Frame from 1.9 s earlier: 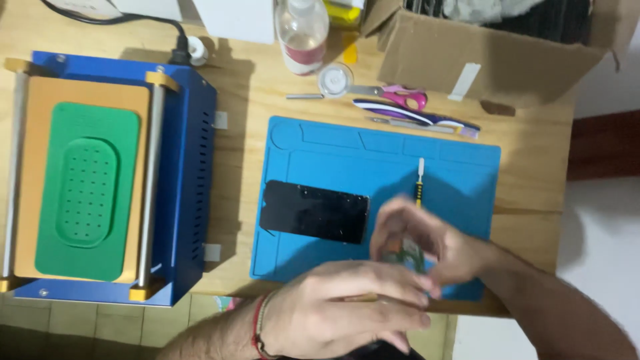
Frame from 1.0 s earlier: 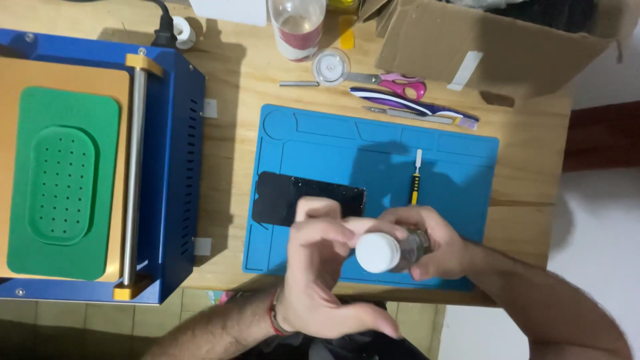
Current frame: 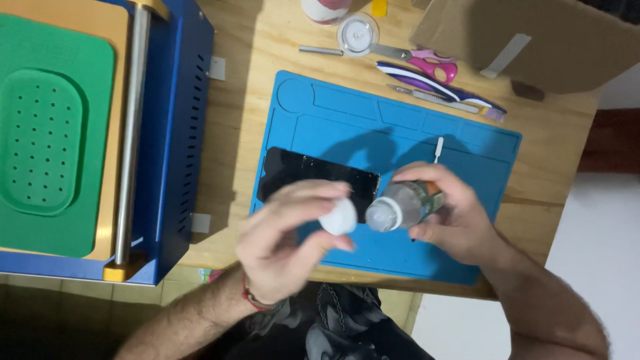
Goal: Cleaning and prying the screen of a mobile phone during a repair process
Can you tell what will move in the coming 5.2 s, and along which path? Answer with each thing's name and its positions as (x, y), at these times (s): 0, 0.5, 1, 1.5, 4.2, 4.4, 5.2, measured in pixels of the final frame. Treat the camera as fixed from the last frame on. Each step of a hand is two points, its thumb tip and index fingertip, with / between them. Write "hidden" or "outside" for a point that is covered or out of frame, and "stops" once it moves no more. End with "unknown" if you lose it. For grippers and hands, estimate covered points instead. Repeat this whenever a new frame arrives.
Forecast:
small clear bottle with green label: (408, 203) (413, 234) (415, 267) (408, 242) hidden hidden hidden
white bottle cap: (339, 216) (388, 240) (391, 273) (374, 231) hidden hidden hidden
left hand: (355, 241)/(337, 211) (383, 250)/(394, 227) (402, 292)/(413, 262) (350, 237)/(389, 216) unknown
right hand: (409, 233)/(397, 182) (432, 238)/(377, 225) (418, 249)/(380, 261) (411, 223)/(368, 244) (357, 267)/(374, 190) (357, 270)/(371, 195) (364, 268)/(369, 197)

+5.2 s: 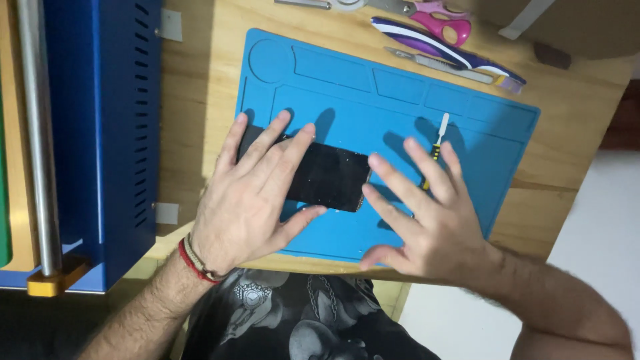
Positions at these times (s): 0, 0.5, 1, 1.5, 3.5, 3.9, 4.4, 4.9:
small clear bottle with green label: hidden hidden hidden hidden hidden hidden (425, 298) (412, 247)
white bottle cap: hidden hidden hidden hidden hidden (486, 325) (428, 348) (336, 268)
left hand: (329, 207)/(309, 129) (328, 205)/(307, 126) (325, 203)/(306, 126) (328, 204)/(316, 132) outside (493, 353)/(496, 295) outside/(443, 326) (395, 298)/(403, 263)
right hand: (358, 265)/(366, 184) (359, 267)/(362, 178) (354, 252)/(355, 162) (425, 157)/(434, 146) (399, 191)/(401, 174) (437, 323)/(401, 260) (396, 337)/(408, 310) (378, 274)/(382, 237)

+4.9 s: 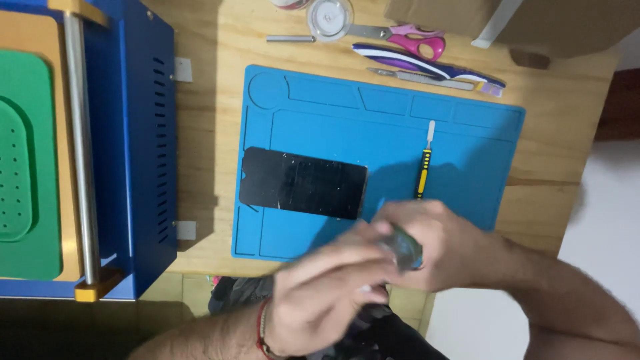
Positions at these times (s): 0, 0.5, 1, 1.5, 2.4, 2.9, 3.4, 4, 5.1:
small clear bottle with green label: (403, 247) (387, 184) (392, 193) (399, 232) (432, 325) hidden hidden hidden hidden
white bottle cap: (321, 265) (256, 212) (302, 223) (372, 236) (387, 343) hidden hidden hidden hidden
left hand: (377, 291)/(382, 258) (283, 229)/(251, 202) (329, 243)/(305, 207) (381, 258)/(381, 218) outside/(471, 281) outside (245, 30)/outside (301, 76)/(183, 40) (316, 212)/(311, 136)
right hand: (373, 275)/(375, 240) (382, 171)/(372, 180) (384, 191)/(385, 172) (395, 262)/(359, 212) (418, 285)/(391, 287) (383, 211)/(380, 172) (375, 261)/(347, 202) (391, 270)/(356, 205) (381, 262)/(340, 190)

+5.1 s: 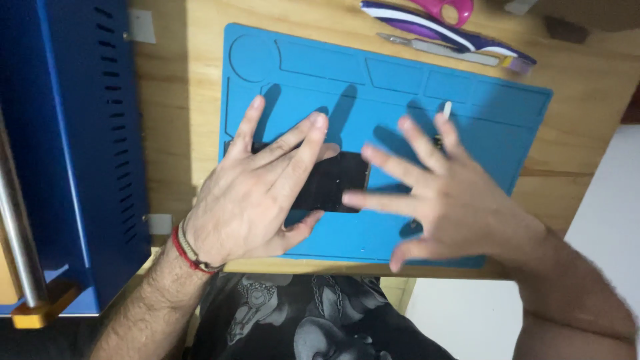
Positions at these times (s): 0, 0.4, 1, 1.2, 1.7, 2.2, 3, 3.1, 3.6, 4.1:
black phone screen: (310, 181) (306, 185) (308, 184) (306, 184) (304, 188) (303, 190) (310, 174) (319, 177) (327, 174) (337, 167)
yellow and black metal pry tool: (438, 146) (438, 146) (438, 146) (438, 146) (438, 146) (438, 146) (438, 146) (438, 146) (532, 119) (426, 135)
left hand: (318, 207)/(317, 123) (317, 210)/(318, 124) (313, 211)/(318, 126) (315, 212)/(318, 124) (314, 216)/(320, 124) (312, 215)/(320, 122) (325, 204)/(323, 117) (325, 210)/(337, 124) (341, 209)/(336, 133) (342, 204)/(356, 151)
right hand: (391, 265)/(347, 183) (392, 277)/(351, 197) (373, 274)/(332, 198) (369, 270)/(327, 190) (375, 277)/(339, 188) (368, 264)/(333, 180) (479, 128)/(442, 119) (469, 144)/(433, 136) (452, 145)/(449, 141) (383, 150)/(391, 149)

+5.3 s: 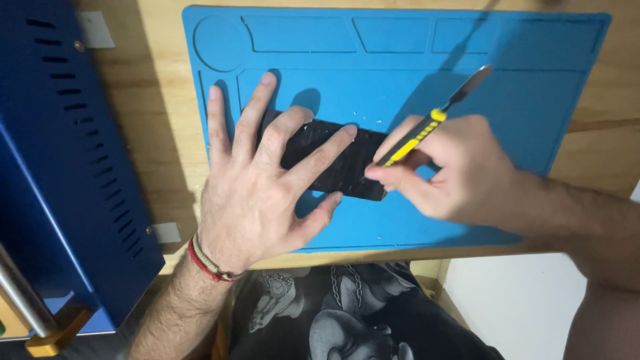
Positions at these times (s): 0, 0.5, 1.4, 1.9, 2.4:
black phone screen: (324, 156) (323, 158) (316, 156) (311, 155) (338, 169)
yellow and black metal pry tool: (413, 141) (427, 112) (470, 144) (363, 157) (441, 89)
left hand: (344, 195)/(351, 129) (342, 194)/(323, 105) (303, 195)/(219, 132) (287, 185)/(262, 148) (298, 206)/(282, 169)
right hand: (373, 159)/(382, 154) (375, 140)/(387, 133) (450, 132)/(426, 137) (362, 231)/(363, 155) (509, 104)/(414, 66)

